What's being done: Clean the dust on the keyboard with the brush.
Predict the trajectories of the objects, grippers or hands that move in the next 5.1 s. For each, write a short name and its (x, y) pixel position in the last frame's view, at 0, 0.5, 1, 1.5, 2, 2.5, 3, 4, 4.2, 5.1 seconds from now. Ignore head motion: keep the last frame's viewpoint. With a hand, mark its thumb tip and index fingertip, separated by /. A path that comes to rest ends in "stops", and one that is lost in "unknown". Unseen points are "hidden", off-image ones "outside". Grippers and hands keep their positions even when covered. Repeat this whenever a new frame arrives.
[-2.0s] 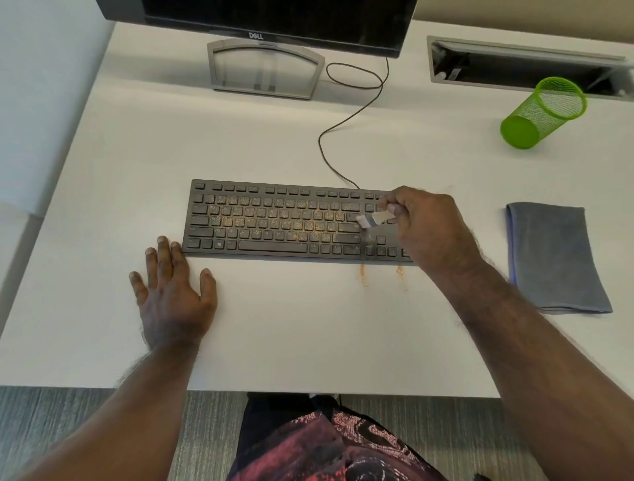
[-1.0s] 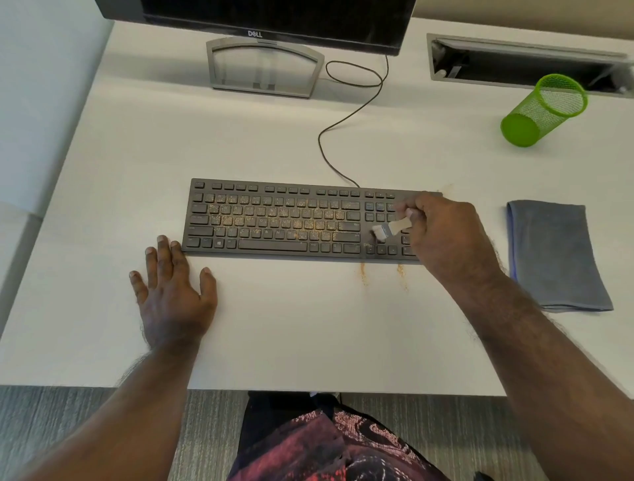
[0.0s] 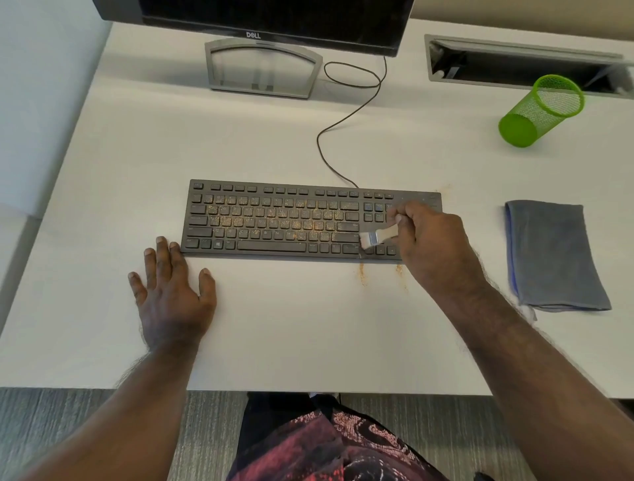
small wooden-handled brush: (377, 237) (402, 255) (409, 254) (399, 217) (383, 231) (383, 255) (428, 240) (390, 234) (358, 202) (334, 219)
right hand: (403, 214)/(389, 214) (428, 237)/(412, 239) (439, 234)/(424, 234) (429, 203)/(414, 201) (409, 213)/(395, 212) (411, 232)/(396, 232) (455, 234)/(443, 229) (405, 220)/(401, 219) (375, 191)/(368, 191) (345, 206)/(343, 212)

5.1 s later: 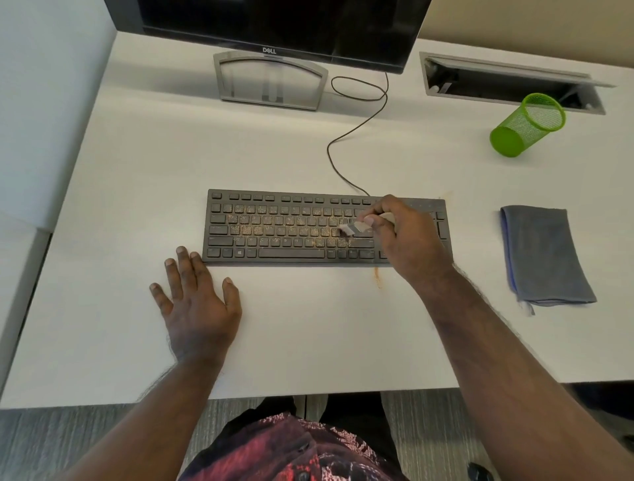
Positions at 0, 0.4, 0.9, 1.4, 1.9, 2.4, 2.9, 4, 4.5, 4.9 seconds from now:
small wooden-handled brush: (359, 227) (359, 232) (361, 249) (362, 247) (347, 231) (345, 245) (355, 251) (382, 236) (360, 231) (376, 233)
right hand: (369, 215)/(367, 220) (371, 220)/(368, 225) (372, 227)/(369, 230) (374, 223)/(369, 224) (354, 218)/(352, 221) (351, 230)/(347, 234) (366, 231)/(362, 234) (396, 227)/(390, 226) (369, 222)/(363, 226) (381, 220)/(377, 225)

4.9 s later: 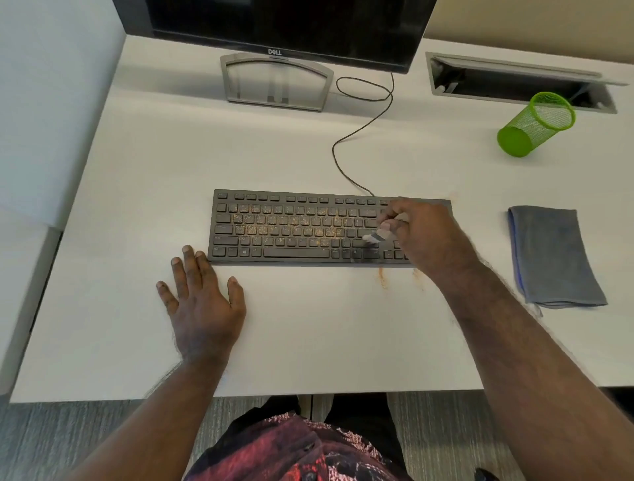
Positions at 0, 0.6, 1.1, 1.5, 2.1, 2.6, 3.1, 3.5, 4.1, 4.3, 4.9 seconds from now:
small wooden-handled brush: (380, 233) (396, 232) (395, 250) (383, 260) (424, 261) (431, 254) (394, 226) (338, 222) (290, 219) (270, 219) (250, 217)
right hand: (386, 220)/(382, 225) (407, 214)/(404, 215) (407, 231)/(403, 235) (396, 245)/(391, 246) (439, 240)/(435, 240) (450, 234)/(445, 235) (401, 219)/(394, 220) (347, 216)/(336, 219) (296, 207)/(289, 212) (276, 207)/(270, 211) (248, 201)/(244, 204)

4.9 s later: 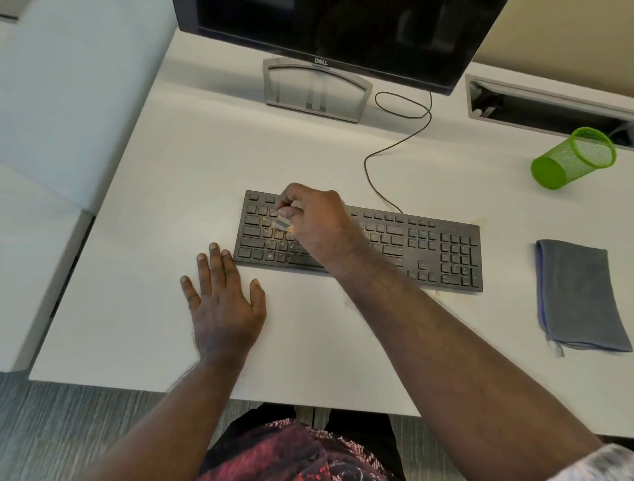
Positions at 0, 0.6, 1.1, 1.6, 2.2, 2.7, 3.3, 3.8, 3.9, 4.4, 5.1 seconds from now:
small wooden-handled brush: (283, 223) (270, 209) (258, 204) (258, 209) (256, 201) (239, 205) (277, 209) (285, 211) (289, 205) (286, 211) (274, 203)
right hand: (283, 208)/(279, 210) (271, 193)/(266, 195) (263, 190)/(257, 193) (263, 195)/(258, 199) (263, 185)/(257, 188) (249, 195)/(243, 197) (285, 194)/(280, 196) (300, 188)/(293, 184) (304, 184)/(297, 180) (294, 190)/(287, 191) (281, 187)/(273, 188)

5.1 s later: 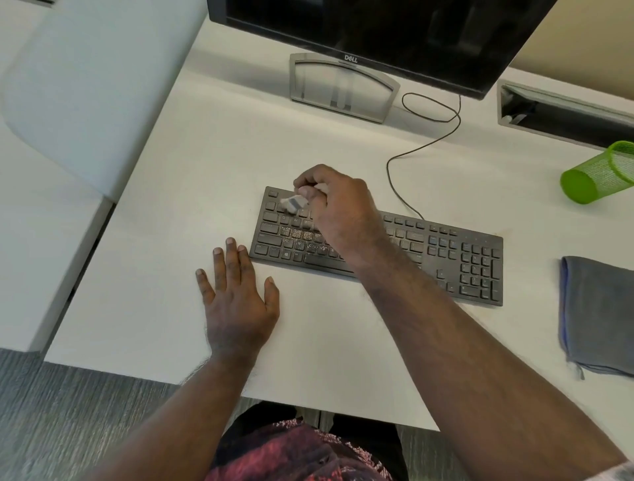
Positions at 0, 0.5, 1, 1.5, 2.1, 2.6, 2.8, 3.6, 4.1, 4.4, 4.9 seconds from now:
small wooden-handled brush: (296, 202) (297, 194) (304, 201) (292, 204) (274, 201) (294, 199) (290, 216) (296, 214) (272, 212) (288, 231) (275, 229)
right hand: (305, 187)/(296, 187) (306, 178)/(300, 176) (315, 179)/(310, 177) (303, 185)/(298, 183) (285, 187)/(280, 185) (307, 186)/(301, 181) (298, 195)/(292, 196) (303, 194)/(296, 196) (280, 197)/(271, 195) (295, 211)/(287, 212) (283, 216)/(277, 215)

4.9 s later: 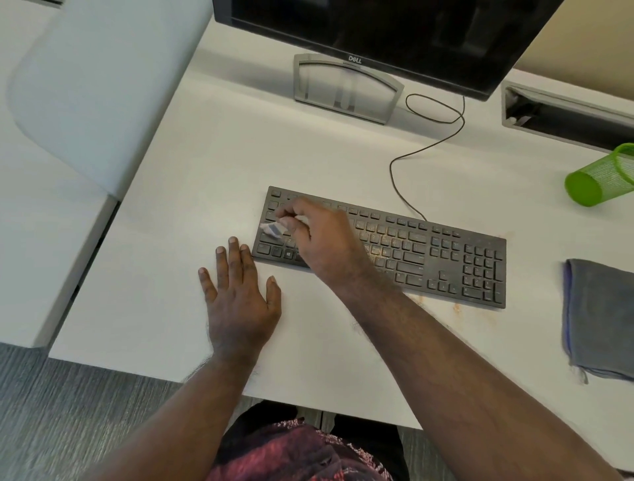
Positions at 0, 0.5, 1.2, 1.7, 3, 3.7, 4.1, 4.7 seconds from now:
small wooden-handled brush: (277, 228) (275, 229) (284, 221) (309, 220) (299, 234) (307, 241) (308, 244) (300, 247)
right hand: (285, 215)/(279, 214) (285, 221)/(277, 220) (298, 214)/(289, 211) (321, 207)/(313, 205) (307, 224)/(301, 223) (315, 224)/(308, 223) (318, 221)/(310, 223) (311, 234)/(302, 233)

